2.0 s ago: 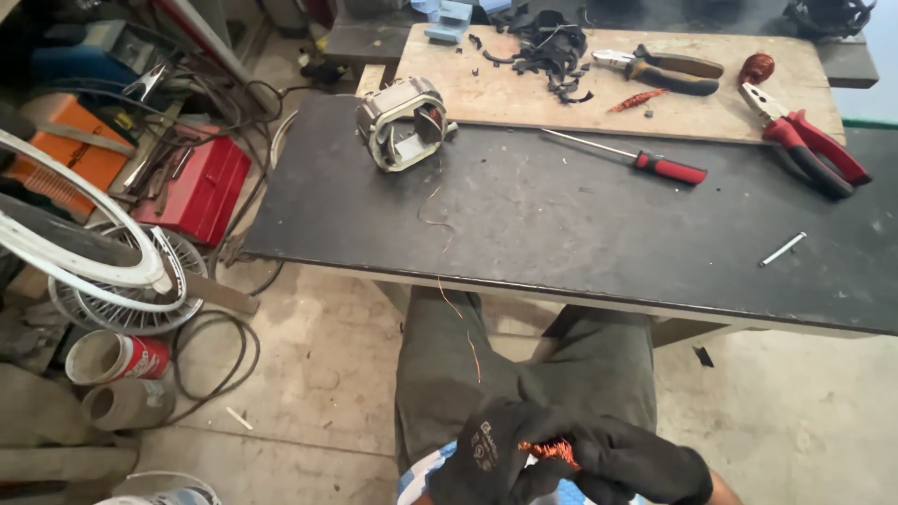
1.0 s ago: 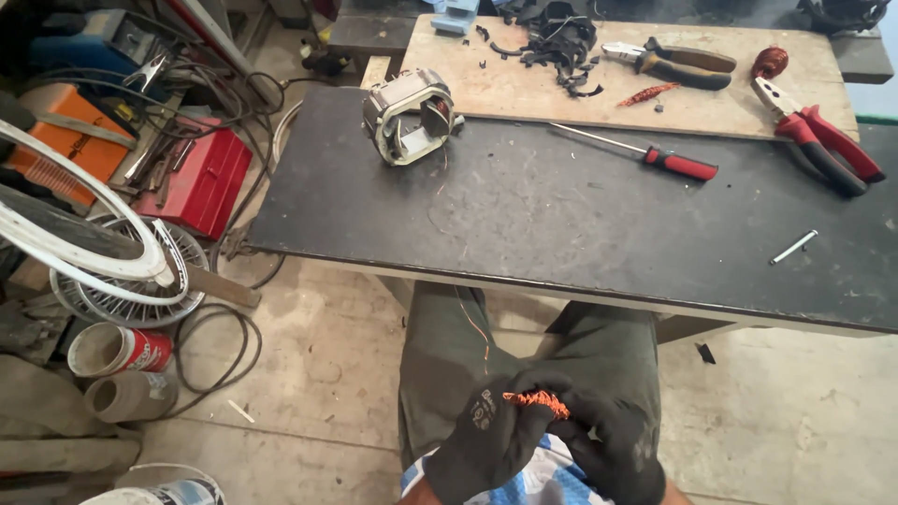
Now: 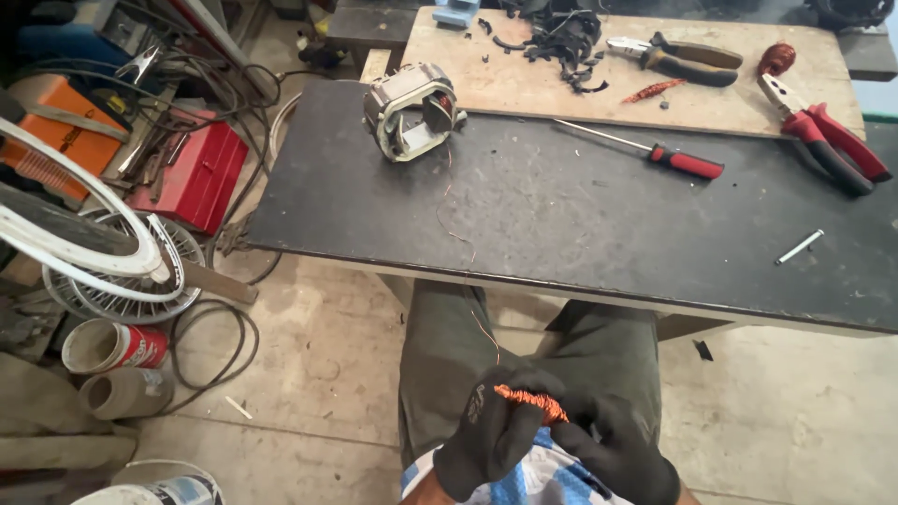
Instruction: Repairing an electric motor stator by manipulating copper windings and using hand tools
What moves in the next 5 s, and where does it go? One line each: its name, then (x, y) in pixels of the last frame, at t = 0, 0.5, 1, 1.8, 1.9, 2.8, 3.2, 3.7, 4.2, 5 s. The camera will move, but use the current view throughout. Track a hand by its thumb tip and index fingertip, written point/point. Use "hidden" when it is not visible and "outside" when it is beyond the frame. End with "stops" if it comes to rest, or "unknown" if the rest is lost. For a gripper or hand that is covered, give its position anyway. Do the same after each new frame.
wound copper wire bundle: (533, 401) (542, 405) (545, 425) (534, 423) (529, 418) (513, 406) (504, 383) (494, 360) (483, 341) (480, 315)
left hand: (545, 408)/(561, 403) (553, 404)/(569, 392) (553, 431)/(570, 422) (541, 424)/(547, 414) (538, 425)/(550, 407) (509, 401)/(530, 381) (480, 386)/(486, 384) (453, 390)/(473, 362) (460, 351)/(451, 343) (454, 338)/(457, 317)
right hand: (563, 419)/(556, 433) (564, 425)/(556, 418) (573, 420)/(582, 474) (571, 409)/(555, 467) (560, 414)/(553, 459) (539, 387)/(494, 405) (517, 390)/(503, 371) (504, 361)/(488, 346) (488, 352)/(479, 329) (488, 320)/(475, 300)

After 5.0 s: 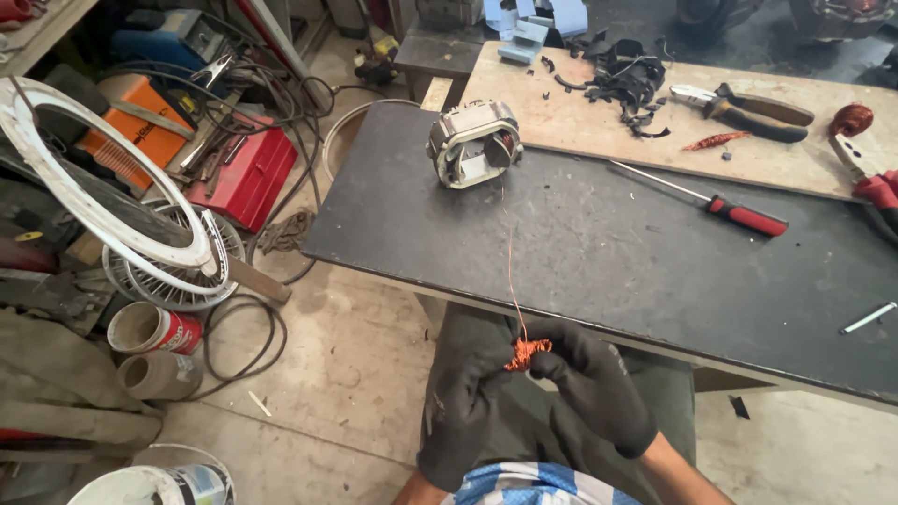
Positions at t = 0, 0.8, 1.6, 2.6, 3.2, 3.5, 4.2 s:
wound copper wire bundle: (528, 352) (532, 326) (521, 309) (559, 295) (593, 247) (604, 237) hidden
left hand: (500, 372)/(505, 352) (524, 329)/(530, 311) (536, 316)/(533, 302) (556, 310)/(551, 274) (571, 273)/(572, 254) (554, 255)/(540, 216) (539, 131)/(491, 110)
right hand: (535, 357)/(523, 336) (561, 334)/(551, 319) (540, 298)/(533, 281) (582, 298)/(578, 284) (583, 231)/(563, 231) (610, 218)/(612, 206) (533, 235)/(548, 282)

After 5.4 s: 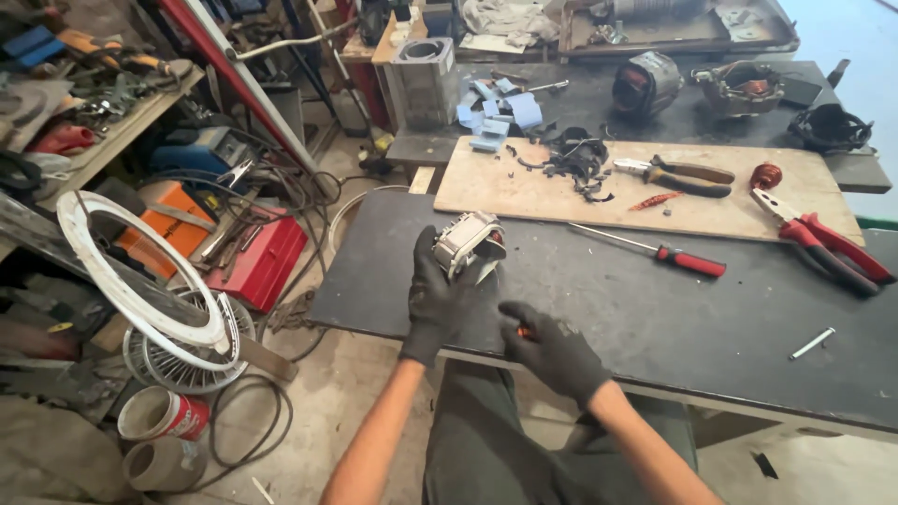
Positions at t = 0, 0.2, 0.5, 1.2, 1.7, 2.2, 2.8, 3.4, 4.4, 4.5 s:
wound copper wire bundle: (525, 331) (527, 288) (502, 271) (538, 324) (697, 483) (599, 384) (501, 286) (491, 272) (556, 330) (553, 325)
left hand: (476, 258)/(427, 229) (420, 232)/(429, 224) (422, 212)/(442, 207) (432, 229)/(440, 252) (433, 235)/(444, 234) (437, 222)/(448, 216) (435, 228)/(450, 220) (436, 228)/(450, 220) (429, 229)/(444, 226) (428, 230)/(444, 225)
right hand: (504, 330)/(500, 308) (511, 292)/(510, 282) (492, 275)/(491, 264) (518, 326)/(509, 311) (674, 491)/(642, 448) unknown

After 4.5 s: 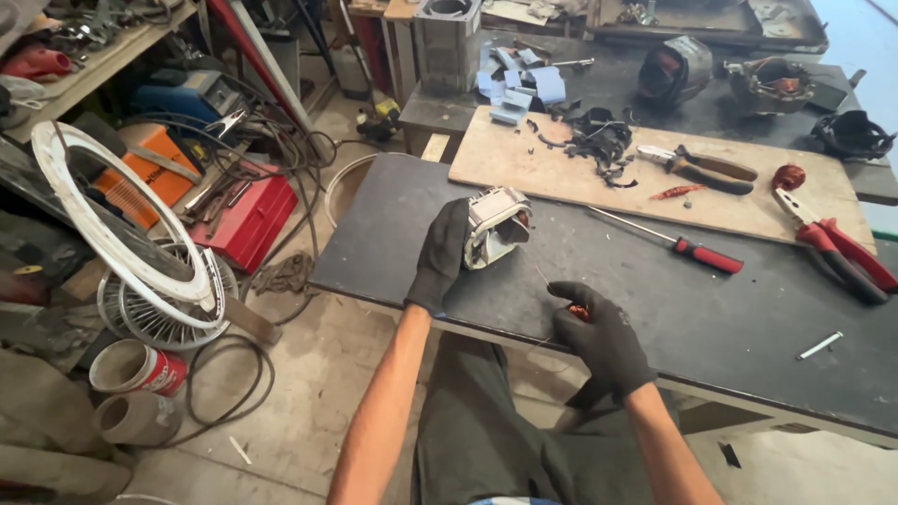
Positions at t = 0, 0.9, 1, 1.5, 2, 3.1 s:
wound copper wire bundle: (578, 311) (567, 353) (578, 395) (604, 411) (549, 256) (511, 255)
left hand: (457, 202)/(469, 198) (462, 203)/(471, 221) (462, 203)/(469, 224) (460, 204)/(474, 213) (464, 201)/(469, 223) (465, 200)/(472, 189)
right hand: (555, 312)/(554, 289) (551, 358)/(533, 332) (559, 398)/(539, 373) (580, 409)/(576, 382) (519, 245)/(538, 223) (490, 246)/(496, 244)

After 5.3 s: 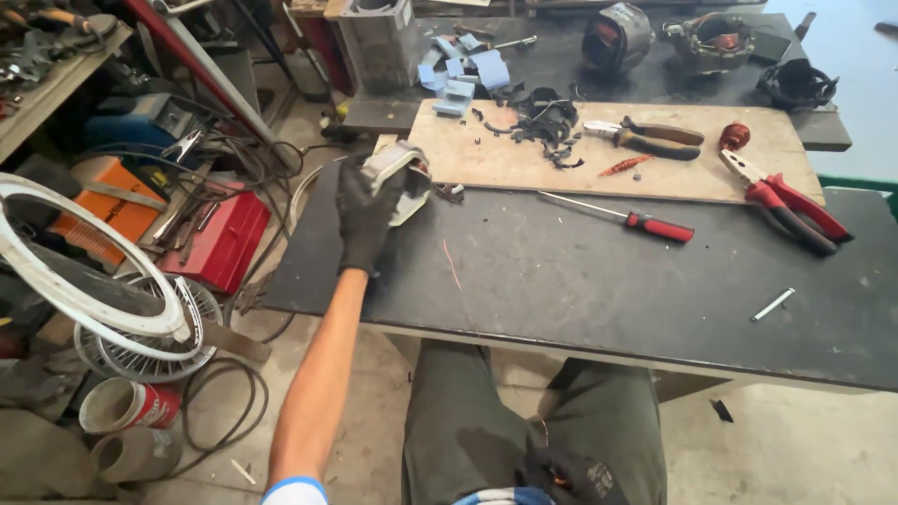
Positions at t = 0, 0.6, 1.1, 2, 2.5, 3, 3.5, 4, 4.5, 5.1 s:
wound copper wire bundle: hidden (552, 451) (625, 447) (765, 455) (732, 458) (586, 437) (569, 417) (547, 479) (547, 476) (552, 417)
left hand: (401, 175)/(372, 157) (544, 448)/(512, 389) (452, 411)/(453, 412) (386, 357)/(417, 395) (397, 343)/(408, 357) (547, 436)/(505, 384) (548, 439)/(554, 441) (531, 444)/(546, 441) (529, 448)/(542, 443) (522, 448)/(535, 427)

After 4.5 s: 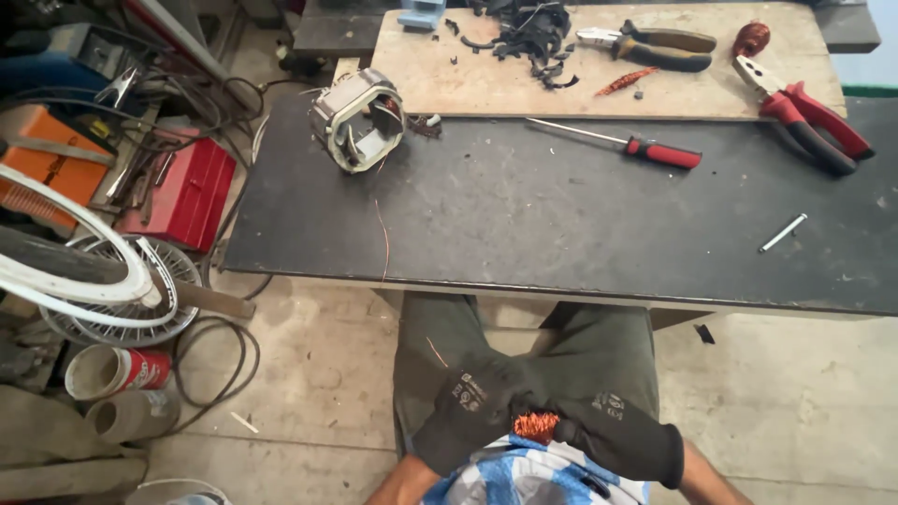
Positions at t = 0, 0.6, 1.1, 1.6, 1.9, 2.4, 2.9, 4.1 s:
wound copper wire bundle: (536, 425) (541, 368) (537, 367) (517, 366) (522, 267) (512, 198) (497, 197) (480, 148)
left hand: (517, 399)/(531, 393) (510, 401)/(523, 379) (507, 382)/(515, 370) (510, 350)/(503, 345) (502, 294)/(519, 299) (502, 234)/(489, 235) (485, 194)/(470, 180) (476, 192)/(470, 184)
right hand: (559, 422)/(539, 410) (535, 370)/(549, 379) (540, 378)/(534, 379) (544, 371)/(538, 355) (538, 279)/(530, 288) (540, 232)/(538, 202) (519, 211)/(520, 188) (485, 167)/(484, 152)

